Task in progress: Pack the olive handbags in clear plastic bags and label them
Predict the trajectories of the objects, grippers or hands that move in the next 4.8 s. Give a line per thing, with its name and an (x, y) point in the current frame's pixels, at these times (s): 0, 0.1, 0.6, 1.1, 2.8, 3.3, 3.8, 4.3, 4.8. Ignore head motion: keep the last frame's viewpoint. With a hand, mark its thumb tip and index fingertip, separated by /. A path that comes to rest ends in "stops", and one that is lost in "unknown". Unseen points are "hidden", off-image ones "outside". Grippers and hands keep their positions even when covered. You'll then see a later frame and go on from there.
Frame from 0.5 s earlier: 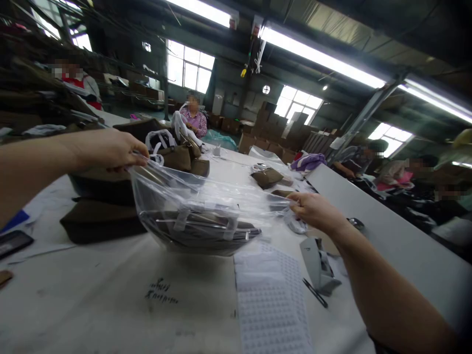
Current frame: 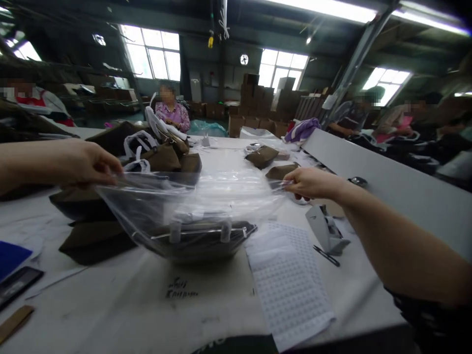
olive handbag with wrapped handles: (203, 241) (202, 238) (205, 238) (202, 208) (204, 231) (205, 238) (209, 231) stops
clear plastic bag: (198, 214) (196, 210) (204, 219) (203, 193) (207, 253) (208, 262) (205, 256) (202, 250) (202, 250)
sheet of white labels: (288, 283) (288, 283) (288, 283) (288, 283) (288, 283) (288, 283) (289, 274) (288, 265) (286, 269)
right hand: (284, 188)/(289, 194) (281, 184)/(282, 187) (271, 215)/(263, 194) (255, 169)/(259, 173) unknown

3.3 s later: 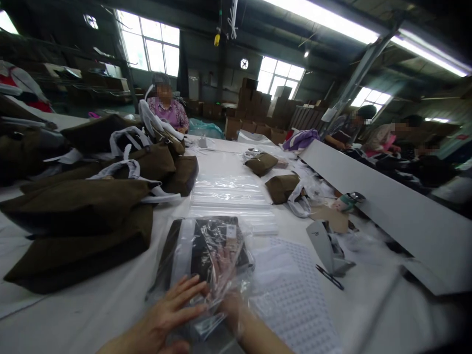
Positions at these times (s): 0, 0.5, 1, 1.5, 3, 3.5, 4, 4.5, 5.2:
olive handbag with wrapped handles: (201, 258) (206, 249) (206, 249) (206, 249) (206, 249) (206, 249) (206, 249) (206, 249) (199, 258)
clear plastic bag: (201, 283) (198, 276) (195, 270) (195, 270) (195, 270) (195, 270) (195, 270) (207, 285) (208, 284)
sheet of white labels: (294, 293) (302, 307) (292, 289) (290, 294) (294, 293) (293, 294) (301, 281) (282, 274) (282, 274)
small white label sticker: hidden hidden hidden hidden hidden (303, 263) (306, 261) (258, 230) (176, 227)
right hand: (204, 286)/(212, 255) (315, 352)/(306, 335) (298, 285)/(300, 271) (307, 273)/(307, 264) (306, 267)/(305, 265) (303, 268)/(301, 264) (309, 266)/(308, 271) (262, 227)/(262, 231) (178, 228)/(180, 229)

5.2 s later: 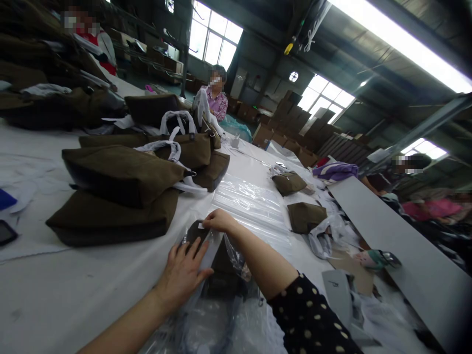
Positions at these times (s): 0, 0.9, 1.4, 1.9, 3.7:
olive handbag with wrapped handles: (212, 264) (209, 266) (212, 254) (219, 236) (215, 263)
clear plastic bag: (206, 290) (206, 290) (200, 291) (222, 208) (211, 240)
left hand: (207, 266)/(208, 244) (174, 283)/(165, 257) (141, 304)/(140, 314) (134, 245)/(164, 205) unknown
right hand: (203, 226)/(205, 228) (185, 233)/(195, 215) (153, 305)/(157, 296) (332, 228)/(306, 232) (337, 259)/(337, 258)

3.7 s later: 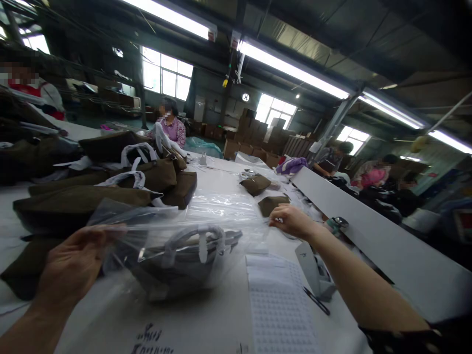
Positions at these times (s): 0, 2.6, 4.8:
olive handbag with wrapped handles: (188, 264) (206, 226) (220, 253)
clear plastic bag: (184, 248) (204, 228) (219, 268)
right hand: (269, 224)/(271, 224) (281, 218)/(279, 224) (343, 272)/(342, 269)

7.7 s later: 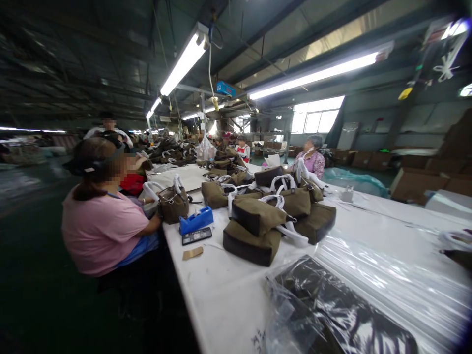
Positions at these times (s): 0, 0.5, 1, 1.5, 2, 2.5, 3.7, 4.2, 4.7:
olive handbag with wrapped handles: (343, 313) (343, 313) (326, 324) (322, 321) (315, 310) (312, 310) hidden hidden (320, 319)
clear plastic bag: (328, 315) (322, 326) (314, 340) (314, 339) (310, 331) (308, 328) hidden hidden (310, 329)

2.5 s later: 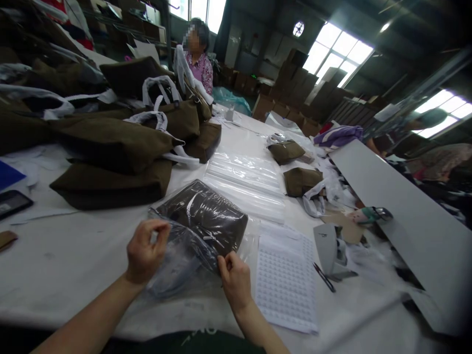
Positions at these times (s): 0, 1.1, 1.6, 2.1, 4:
olive handbag with wrapped handles: (201, 224) hidden hidden (207, 225) (232, 200)
clear plastic bag: (198, 239) hidden hidden (201, 235) (234, 201)
piece of clear tape: hidden hidden (359, 261) (337, 260) hidden
right hand: (222, 256)/(225, 268) (335, 252)/(333, 249) (364, 264)/(361, 265) (333, 259)/(336, 270) (232, 222)/(245, 191)

